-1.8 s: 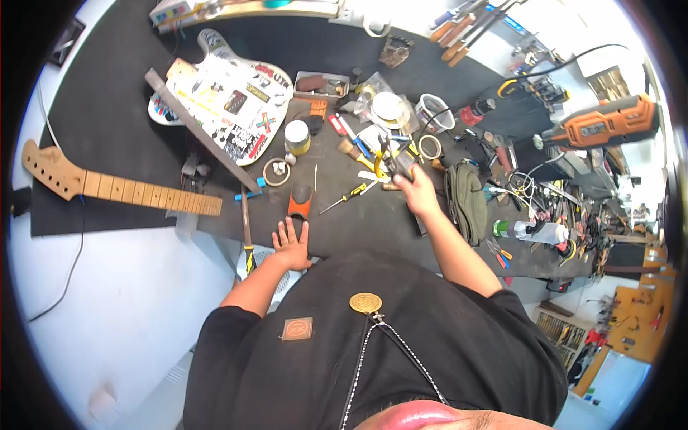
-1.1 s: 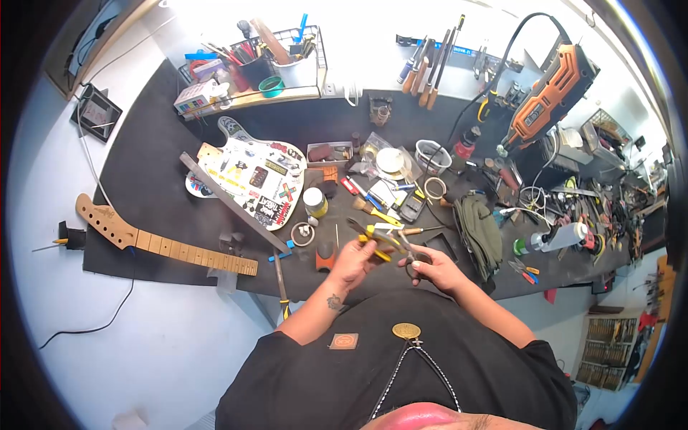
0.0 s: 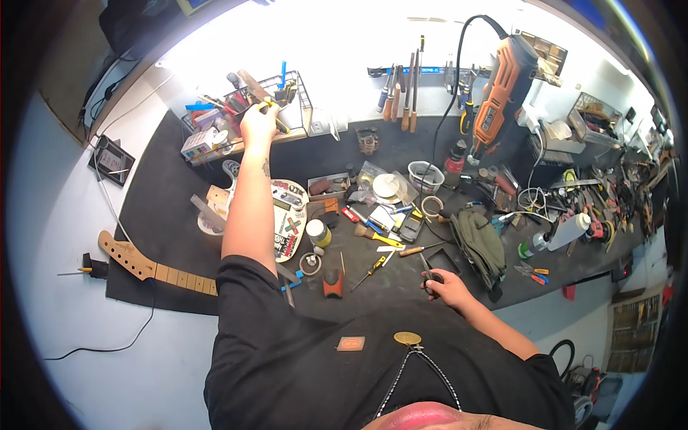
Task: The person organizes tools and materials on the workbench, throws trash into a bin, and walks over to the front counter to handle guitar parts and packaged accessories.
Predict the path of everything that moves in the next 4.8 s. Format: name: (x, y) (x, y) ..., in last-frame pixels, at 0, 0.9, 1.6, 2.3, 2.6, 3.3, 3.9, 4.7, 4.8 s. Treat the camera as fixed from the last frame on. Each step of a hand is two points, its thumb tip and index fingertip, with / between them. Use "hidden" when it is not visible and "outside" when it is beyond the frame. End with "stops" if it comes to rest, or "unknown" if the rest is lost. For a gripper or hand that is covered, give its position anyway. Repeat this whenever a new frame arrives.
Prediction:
dark-handled scissors: (428, 276) (411, 270) (210, 99) hidden hidden hidden hidden hidden hidden
yellow and black screwdriver: (373, 268) (373, 268) (373, 268) (373, 268) (373, 268) (365, 248) (363, 273) hidden hidden
yellow-handled paintbrush: (375, 236) (375, 236) (375, 236) (375, 236) (375, 236) (375, 236) (384, 232) (365, 262) (365, 262)
left hand: (277, 103)/(270, 112) (388, 269)/(406, 243) (215, 88)/(198, 88) (240, 166)/(237, 162) (342, 281)/(337, 276) (366, 261)/(362, 248) (379, 238)/(377, 233) (381, 227)/(383, 224) (382, 227)/(383, 224)
right hand: (427, 283)/(423, 276) (406, 270)/(405, 268) (417, 293)/(417, 290) (427, 303)/(431, 300) (425, 311)/(424, 300) (422, 317)/(421, 303) (424, 316)/(421, 303) (425, 310)/(420, 304) (425, 310)/(421, 305)

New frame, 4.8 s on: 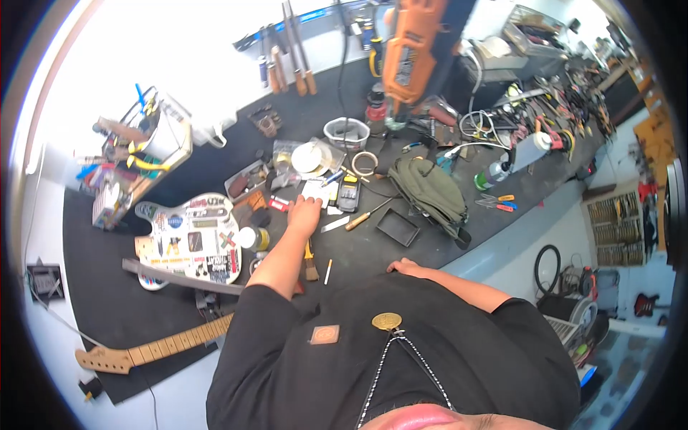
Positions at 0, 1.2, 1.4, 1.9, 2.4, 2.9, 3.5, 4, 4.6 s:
yellow and black screwdriver: hidden (466, 29) (440, 20) (438, 25) hidden hidden hidden hidden hidden
dark-handled screwdriver: hidden (470, 29) (451, 20) (458, 19) (440, 7) (437, 21) (439, 25) hidden hidden
left hand: (316, 209)/(316, 204) (406, 256)/(404, 249) (402, 265)/(399, 260) (402, 273)/(399, 269) (399, 280)/(395, 275) (397, 288)/(391, 284) (396, 286)/(391, 282) (343, 224)/(339, 219) (356, 205)/(335, 188)
right hand: (394, 276)/(387, 271) (465, 27)/(464, 28) (444, 22)/(447, 22) (454, 20)/(456, 17) (431, 12)/(437, 10) (436, 25)/(440, 9) (441, 41)/(443, 20) (456, 256)/(464, 258) (472, 328)/(476, 332)

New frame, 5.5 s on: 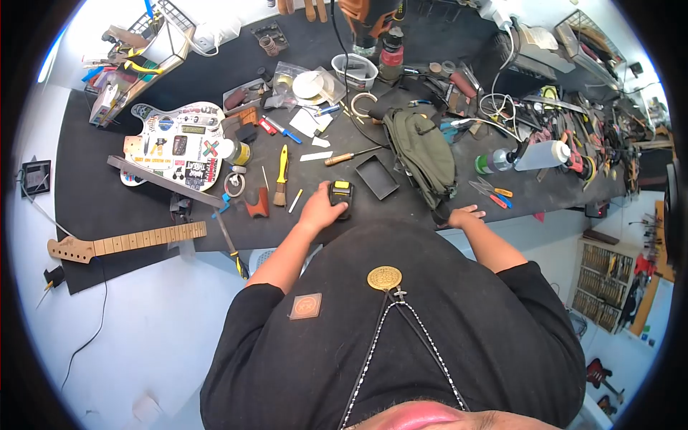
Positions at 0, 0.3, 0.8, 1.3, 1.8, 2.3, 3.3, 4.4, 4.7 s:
white paper wrappers: (310, 121) (310, 121) (310, 121) (310, 121) (308, 120) (302, 114) (304, 172) (298, 187) (317, 208)
left hand: (344, 206)/(328, 184) (330, 201)/(325, 188) (313, 156)/(309, 149) (311, 138)/(308, 131) (310, 134)/(309, 131) (298, 117)/(294, 114) (307, 168)/(297, 166) (303, 190)/(302, 186) (328, 186)/(328, 177)
right hand: (438, 225)/(476, 204) (438, 221)/(476, 205) (437, 218)/(477, 205) (438, 222)/(476, 205) (438, 221)/(461, 214) (438, 223)/(469, 208) (440, 222)/(475, 203) (441, 215)/(477, 205) (469, 223)/(482, 215)

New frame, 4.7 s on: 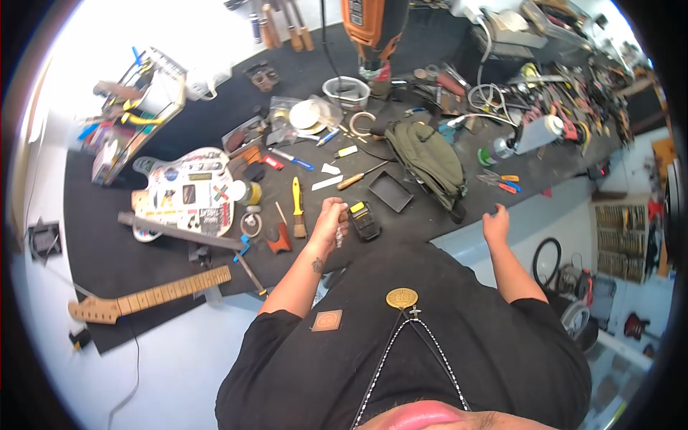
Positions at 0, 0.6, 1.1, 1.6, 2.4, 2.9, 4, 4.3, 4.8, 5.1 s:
white paper wrappers: (340, 232) (474, 243) (549, 272) (581, 270) (593, 330) (589, 324) hidden hidden hidden hidden
left hand: (347, 208)/(345, 201) (484, 237)/(483, 235) (563, 268)/(551, 253) (595, 265)/(585, 262) (594, 229)/(590, 228) (581, 237)/(577, 230) (536, 231)/(528, 232) (545, 247)/(536, 247) (573, 283)/(567, 289) (557, 303)/(550, 307)
right hand: (485, 216)/(496, 205) (476, 256)/(482, 228) (555, 278)/(559, 268) (586, 272)/(583, 268) (594, 328)/(592, 329) (587, 289)/(584, 292) (584, 193)/(584, 194) (571, 175)/(573, 173) (555, 202)/(551, 195) (516, 197)/(514, 174)

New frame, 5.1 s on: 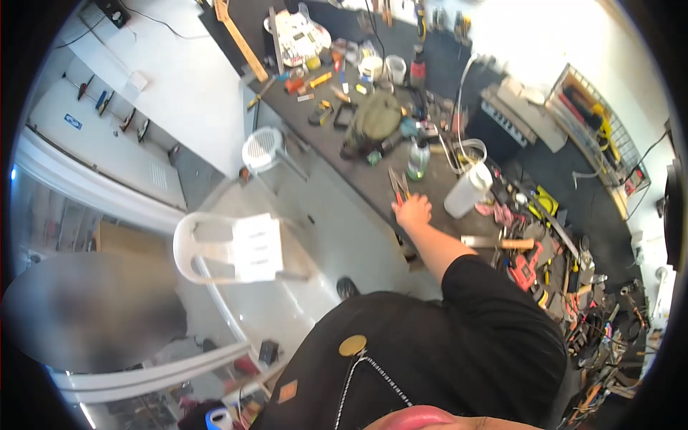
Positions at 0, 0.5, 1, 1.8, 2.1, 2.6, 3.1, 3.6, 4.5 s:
bunch of files with colored handles: (401, 190) (401, 196) (336, 130) (395, 1) outside (399, 1) (398, 1) outside outside
left hand: (312, 360)/(306, 357) (258, 289)/(254, 296) (341, 138)/(344, 142) outside outside outside/(399, 2) outside/(398, 1) outside (435, 98)/(435, 101)
right hand: (394, 205)/(416, 197) (400, 202)/(407, 204) (332, 159)/(339, 148) (363, 214)/(368, 219) (352, 251)/(350, 253) (357, 252)/(356, 256) (357, 244)/(356, 251) (354, 242)/(353, 248) (337, 254)/(337, 260)

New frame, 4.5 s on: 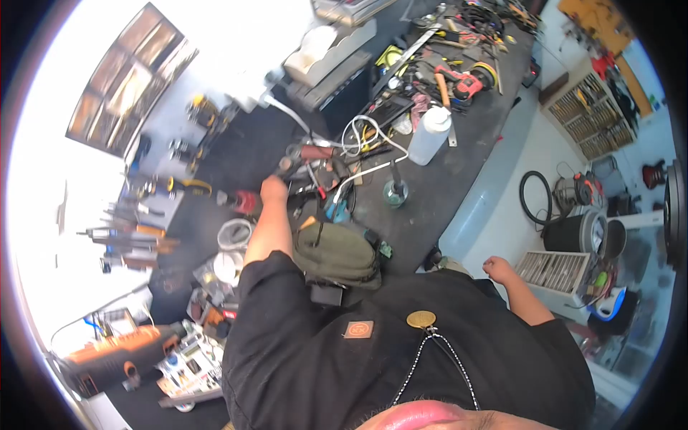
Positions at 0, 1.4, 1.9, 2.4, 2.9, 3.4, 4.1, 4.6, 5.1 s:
chrome socket: hidden (324, 301) (345, 279) (364, 285) (361, 291) (358, 307) (354, 303) hidden hidden
left hand: (277, 180)/(277, 181) (319, 316)/(288, 277) (317, 287)/(338, 258) (342, 296)/(334, 258) (372, 298)/(339, 274) (374, 285)/(351, 276) (364, 285)/(340, 279) (402, 255)/(400, 253) (357, 268)/(353, 265)
right hand: (483, 266)/(485, 265) (453, 211)/(463, 213) (467, 217)/(473, 217) (460, 218)/(465, 218) (464, 218)/(468, 217) (458, 216)/(461, 216) (459, 216)/(461, 215) (464, 224)/(468, 222) (457, 237)/(461, 236)

